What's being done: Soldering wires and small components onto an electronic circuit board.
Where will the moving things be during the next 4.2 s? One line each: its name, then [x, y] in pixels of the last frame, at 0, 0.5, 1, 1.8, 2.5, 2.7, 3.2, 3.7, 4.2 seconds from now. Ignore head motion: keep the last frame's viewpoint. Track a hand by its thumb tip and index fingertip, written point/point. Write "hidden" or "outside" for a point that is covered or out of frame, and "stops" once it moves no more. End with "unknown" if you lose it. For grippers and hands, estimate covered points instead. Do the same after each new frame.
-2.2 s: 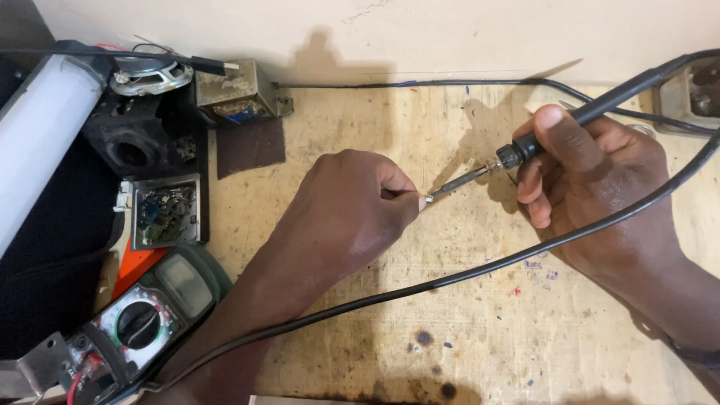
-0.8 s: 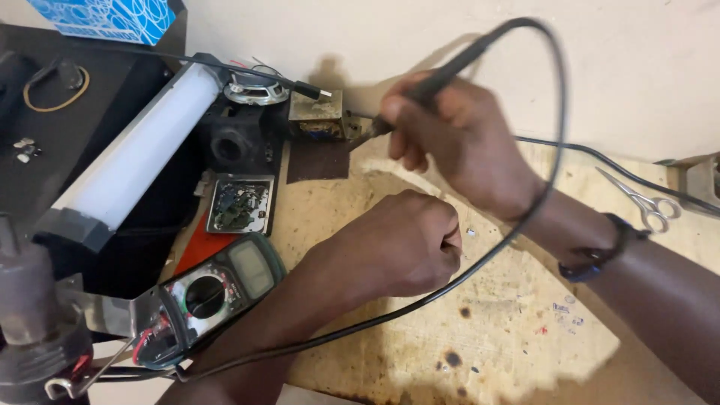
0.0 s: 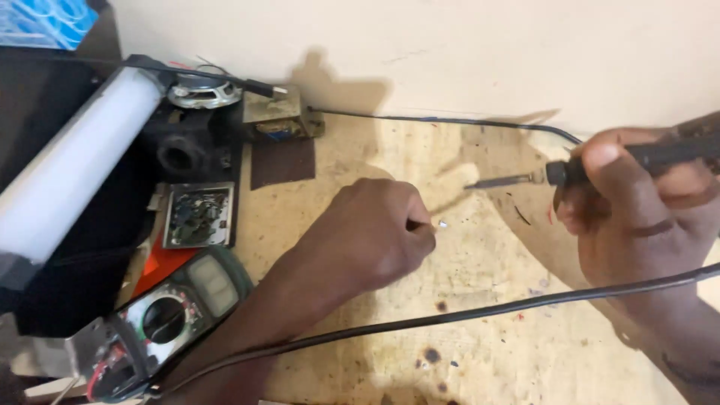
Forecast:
black soldering iron: [579, 170] [552, 178] [541, 181] [538, 182] [535, 182] [535, 182] [534, 183] stops
left hand: [419, 234]/[396, 243] [434, 220]/[405, 242] [440, 223]/[408, 246] [432, 223]/[402, 241] [431, 223]/[400, 241] [431, 223]/[401, 243] [428, 226]/[401, 242] [433, 227]/[429, 248] [423, 227]/[410, 255]
right hand: [601, 143]/[589, 162] [557, 147]/[554, 177] [546, 157]/[533, 187] [542, 156]/[537, 178] [538, 154]/[533, 185] [537, 152]/[534, 186] [537, 152]/[532, 183] [535, 151]/[527, 185] [531, 155]/[527, 190]

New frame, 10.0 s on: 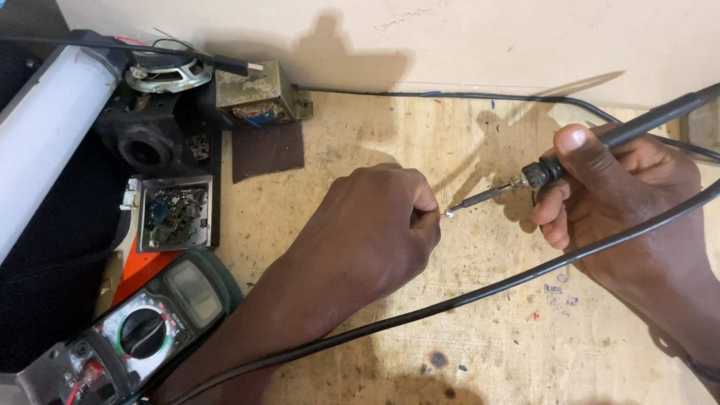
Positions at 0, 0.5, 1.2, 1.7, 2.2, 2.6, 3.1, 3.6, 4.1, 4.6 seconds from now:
black soldering iron: [551, 168] [552, 166] [552, 166] [560, 164] outside outside outside outside [585, 138] [618, 136]
left hand: [427, 221]/[417, 251] [429, 216]/[400, 250] [430, 220]/[410, 255] [434, 220]/[419, 252] [458, 182]/[450, 182] [507, 133]/[503, 142] [490, 133]/[485, 133] [467, 145]/[464, 152] [433, 150]/[437, 155] [533, 308]/[538, 308]
right hand: [560, 133]/[550, 167] [562, 132]/[550, 164] [561, 130]/[548, 167] [568, 129]/[555, 166] outside outside outside outside [584, 112]/[589, 123] [624, 130]/[618, 126]

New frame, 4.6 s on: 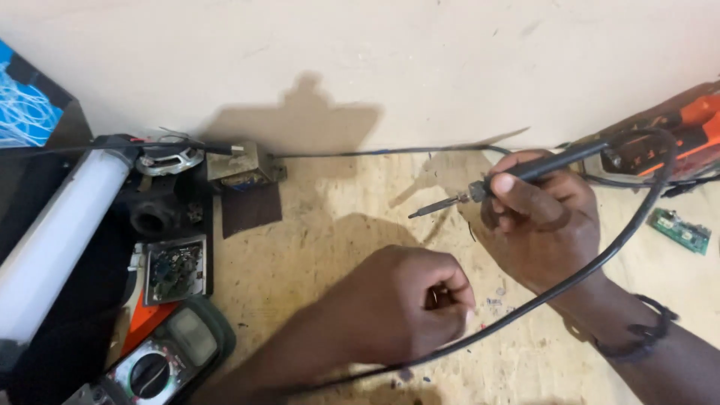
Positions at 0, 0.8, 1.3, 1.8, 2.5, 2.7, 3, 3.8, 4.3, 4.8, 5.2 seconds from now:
black soldering iron: [497, 185] [496, 191] [480, 202] [468, 195] [466, 197] stops
left hand: [456, 319]/[461, 319] [404, 239]/[412, 247] [388, 252]/[390, 266] [389, 247]/[387, 267] [391, 244]/[377, 271] [386, 248]/[384, 268] [383, 250]/[363, 273] [381, 249]/[351, 261] [381, 254]/[355, 271] [385, 251]/[358, 271] [380, 254]/[351, 269]
right hand: [498, 181]/[497, 178] [495, 172]/[513, 194] [474, 180]/[489, 197] [469, 182]/[485, 202] [459, 177]/[475, 194] [459, 177]/[477, 196] [461, 179]/[474, 195] [459, 177]/[476, 195] [460, 177]/[475, 193] stops

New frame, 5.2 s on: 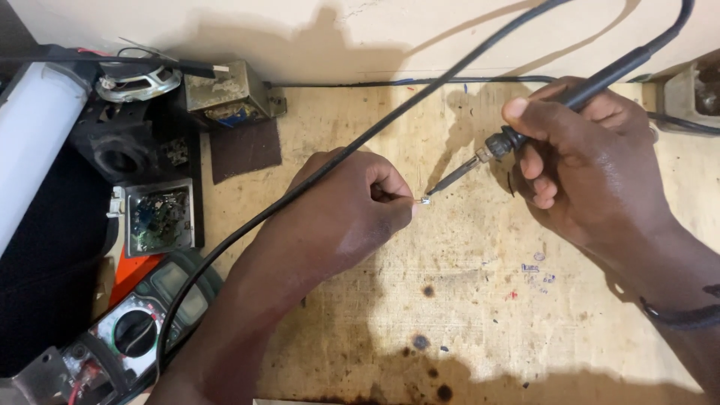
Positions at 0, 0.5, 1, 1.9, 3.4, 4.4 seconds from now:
left hand: [401, 206]/[366, 222] [407, 208]/[379, 232] [406, 204]/[379, 231] [406, 204]/[384, 234] [404, 203]/[401, 231] [401, 205]/[392, 233]

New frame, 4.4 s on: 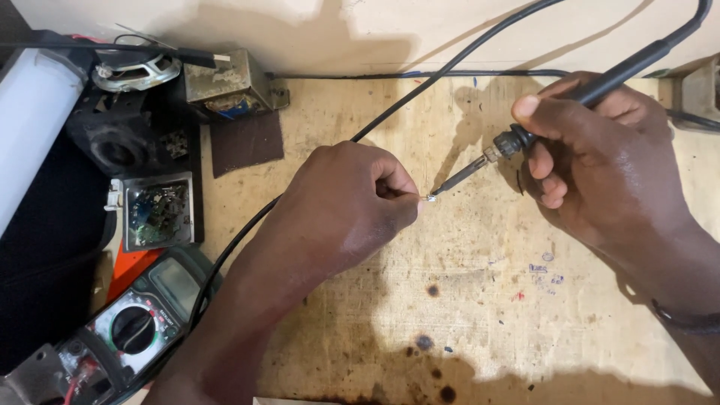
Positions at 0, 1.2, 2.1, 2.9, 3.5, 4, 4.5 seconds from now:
left hand: [407, 202]/[398, 232] [407, 203]/[409, 231] [411, 204]/[429, 199] [412, 197]/[410, 223] [403, 200]/[374, 210] [406, 200]/[373, 216] [408, 197]/[379, 215]
right hand: [517, 104]/[540, 129] [515, 106]/[539, 129] [534, 96]/[555, 122] [529, 105]/[549, 133] [528, 106]/[544, 133] [526, 106]/[544, 130] [530, 102]/[552, 128]

